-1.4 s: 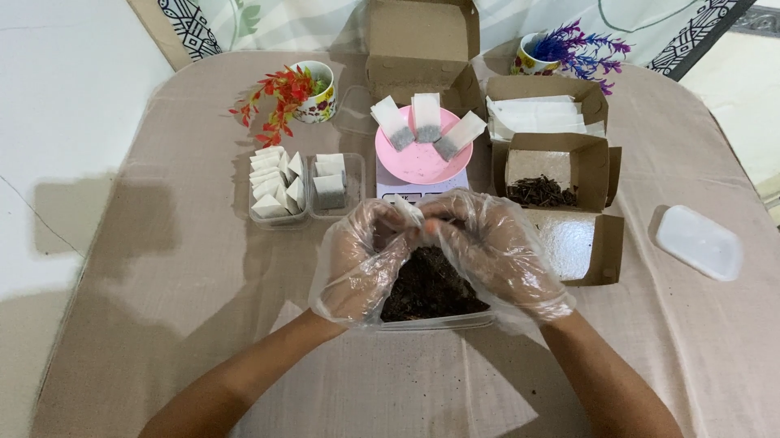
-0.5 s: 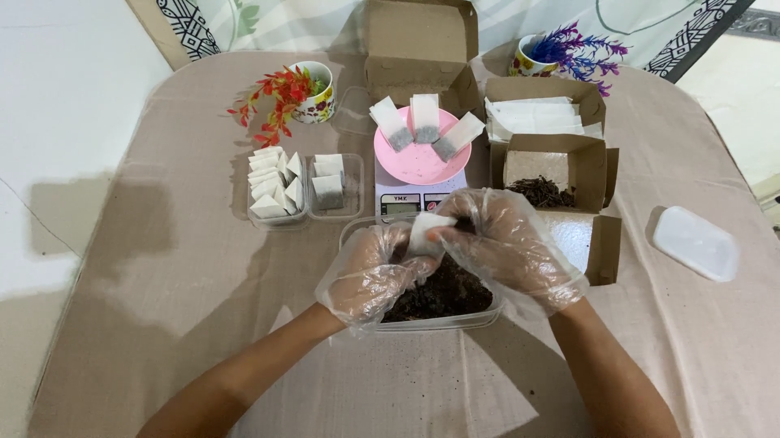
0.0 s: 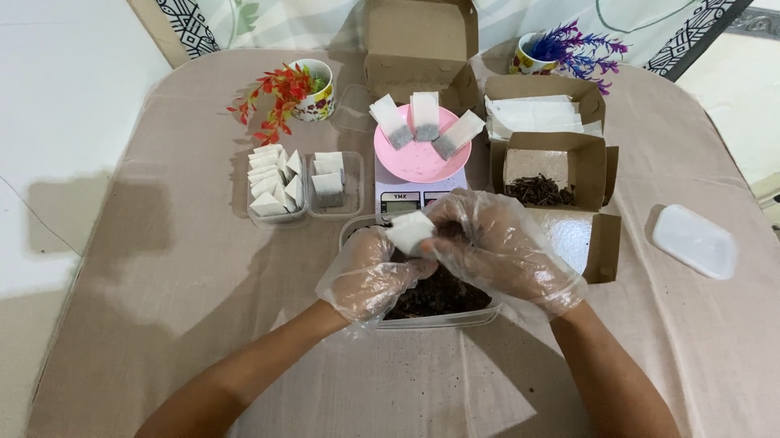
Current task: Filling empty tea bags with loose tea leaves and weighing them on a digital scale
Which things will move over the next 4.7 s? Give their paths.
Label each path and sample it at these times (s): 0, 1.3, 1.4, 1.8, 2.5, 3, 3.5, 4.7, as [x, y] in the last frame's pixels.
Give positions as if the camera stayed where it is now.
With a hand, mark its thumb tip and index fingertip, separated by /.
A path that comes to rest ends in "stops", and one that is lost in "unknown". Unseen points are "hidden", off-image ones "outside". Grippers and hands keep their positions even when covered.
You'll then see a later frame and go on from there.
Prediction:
filled white tea bag: [411, 232] [438, 230] [447, 237] [423, 245] [449, 239] [403, 141] [395, 134] [395, 134]
filled white tea bag: [458, 134] [458, 134] [458, 134] [458, 134] [458, 134] hidden hidden [443, 129]
left hand: [435, 267]/[430, 253] [401, 255]/[419, 207] [401, 257]/[423, 205] [435, 261]/[435, 238] [417, 240]/[418, 239] [406, 238]/[409, 235] [400, 228]/[400, 243] [411, 240]/[411, 203]
right hand: [426, 236]/[426, 237] [454, 223]/[449, 232] [455, 222]/[449, 228] [433, 235]/[426, 246] [455, 216]/[448, 221] [407, 137]/[414, 132] [415, 144]/[426, 155] [447, 123]/[438, 124]

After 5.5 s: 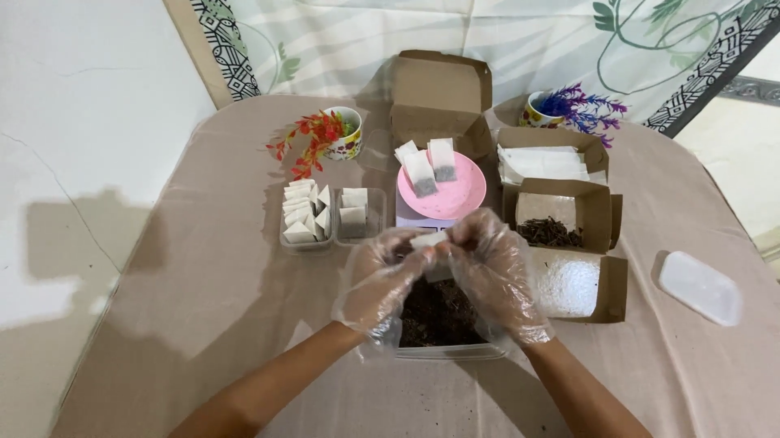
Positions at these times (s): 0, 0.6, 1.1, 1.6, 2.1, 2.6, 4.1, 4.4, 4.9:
filled white tea bag: [433, 254] [434, 266] [433, 261] [437, 268] [438, 272] [436, 270] [430, 277] [424, 275] [422, 241]
left hand: [436, 255]/[431, 252] [437, 253]/[430, 248] [437, 256]/[428, 242] [436, 259]/[436, 240] [447, 272]/[434, 250] [433, 265]/[429, 257] [415, 270]/[431, 256] [434, 265]/[433, 255] [419, 269]/[421, 261]
right hand: [439, 241]/[453, 244] [431, 259]/[429, 250] [442, 248]/[438, 252] [440, 253]/[436, 260] [438, 256]/[437, 259] [446, 259]/[442, 259] [439, 252]/[440, 255] [440, 260]/[440, 263] [432, 217]/[434, 233]

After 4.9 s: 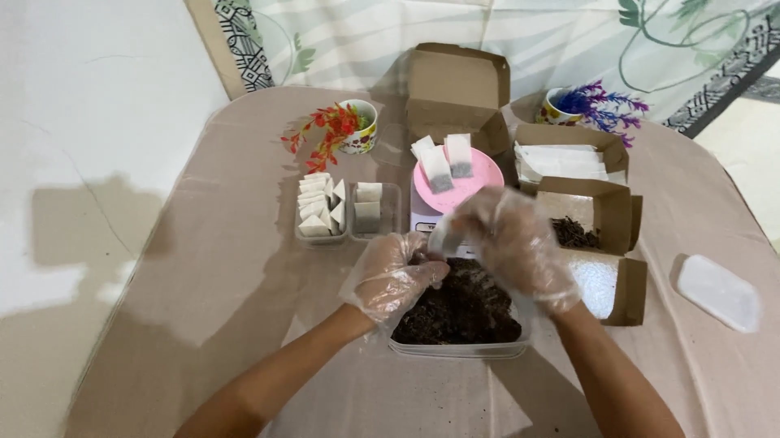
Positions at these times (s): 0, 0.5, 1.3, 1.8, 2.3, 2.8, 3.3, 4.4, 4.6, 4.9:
filled white tea bag: [436, 170] [436, 170] [436, 170] [432, 163] [435, 164] [442, 173] [440, 174] [464, 233] [455, 239] [459, 244]
filled white tea bag: [444, 237] hidden hidden hidden hidden hidden hidden [374, 223] stops
left hand: [437, 266]/[440, 258] [392, 195]/[385, 191] [390, 194]/[387, 192] [401, 210]/[395, 206] [401, 222]/[401, 211] [404, 232]/[410, 217] [412, 220]/[408, 213] [460, 267]/[459, 238] [467, 279]/[460, 249] [456, 267]/[448, 246]
right hand: [453, 213]/[454, 229] [382, 193]/[384, 200] [434, 163]/[432, 155] [431, 175]/[438, 160] [441, 162]/[448, 161] [439, 177]/[447, 183] [439, 179]/[451, 174] [459, 250]/[459, 231] [451, 246]/[455, 246] [483, 227]/[472, 223]

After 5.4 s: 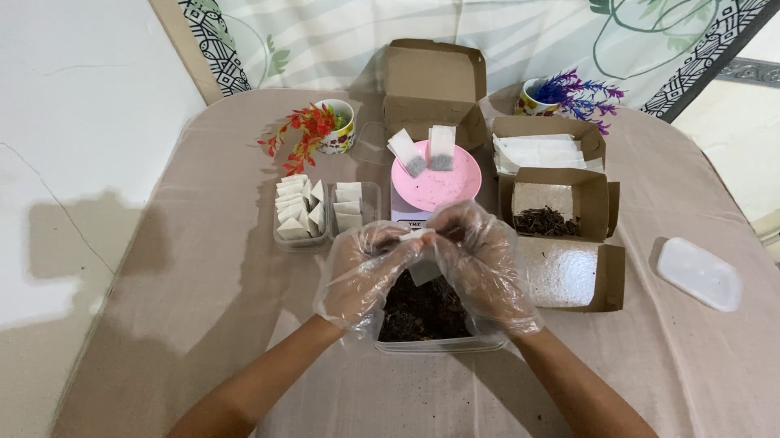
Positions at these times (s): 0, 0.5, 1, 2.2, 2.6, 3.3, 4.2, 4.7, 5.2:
filled white tea bag: [422, 257] [419, 262] [423, 259] [420, 259] [421, 260] [421, 259] [388, 219] hidden hidden
left hand: [423, 249]/[418, 242] [420, 241]/[415, 237] [407, 249]/[420, 234] [417, 269]/[422, 236] [413, 262]/[419, 236] [423, 261]/[412, 239] [396, 231]/[393, 216] [338, 205]/[339, 188] [345, 207]/[349, 194]
right hand: [426, 234]/[422, 230] [425, 246]/[422, 234] [431, 240]/[430, 243] [428, 239]/[428, 240] [428, 245]/[424, 239] [443, 240]/[423, 240] [400, 204]/[398, 214] [367, 203]/[371, 211] [356, 220]/[364, 217]

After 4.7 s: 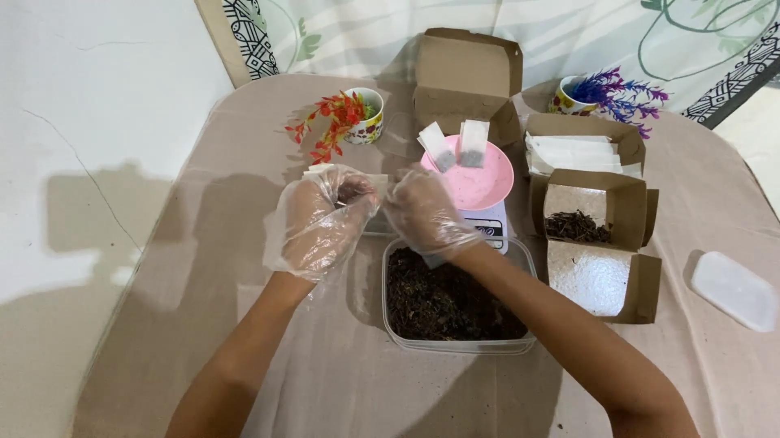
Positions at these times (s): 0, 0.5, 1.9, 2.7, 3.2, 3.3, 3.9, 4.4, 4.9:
long empty white tea bag: hidden hidden hidden hidden hidden hidden [576, 107] [486, 213] [465, 164]
left hand: [371, 199]/[375, 182] [379, 202]/[384, 188] [387, 199]/[391, 191] [413, 240]/[412, 251] [443, 250]/[416, 269] [438, 250]/[421, 267] [436, 246]/[434, 245] [497, 214]/[485, 195] [459, 152]/[450, 147]
right hand: [395, 197]/[400, 205] [381, 213]/[389, 211] [413, 202]/[402, 201] [505, 219]/[504, 214] [552, 159]/[558, 150] [551, 159]/[558, 152] [581, 115]/[571, 112] [498, 214]/[493, 209] [476, 271]/[471, 265]

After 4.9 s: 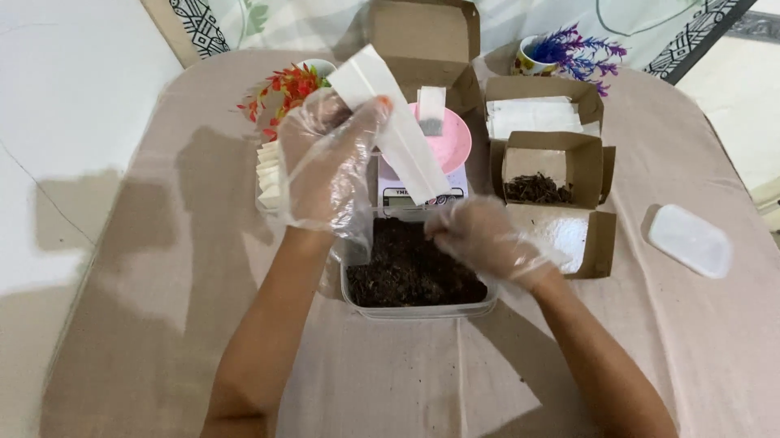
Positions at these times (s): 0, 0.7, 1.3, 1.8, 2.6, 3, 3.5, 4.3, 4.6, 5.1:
long empty white tea bag: [390, 125] [373, 139] [369, 132] [360, 124] [365, 124] [366, 118] [362, 121] [343, 125] [346, 131] [341, 125]
left hand: [380, 113]/[375, 109] [377, 111]/[369, 108] [364, 115]/[364, 93] [360, 112]/[357, 85] [361, 111]/[356, 97] [367, 110]/[362, 101] [361, 116]/[354, 95] [342, 109]/[342, 93] [347, 119]/[339, 95] [345, 115]/[338, 102]
right hand: [427, 238]/[422, 232] [444, 242]/[450, 248] [444, 251]/[443, 255] [445, 237]/[441, 249] [550, 168]/[534, 173] [446, 250]/[449, 246] [453, 233]/[444, 232] [418, 246]/[418, 257] [446, 233]/[441, 238] [487, 197]/[478, 183]

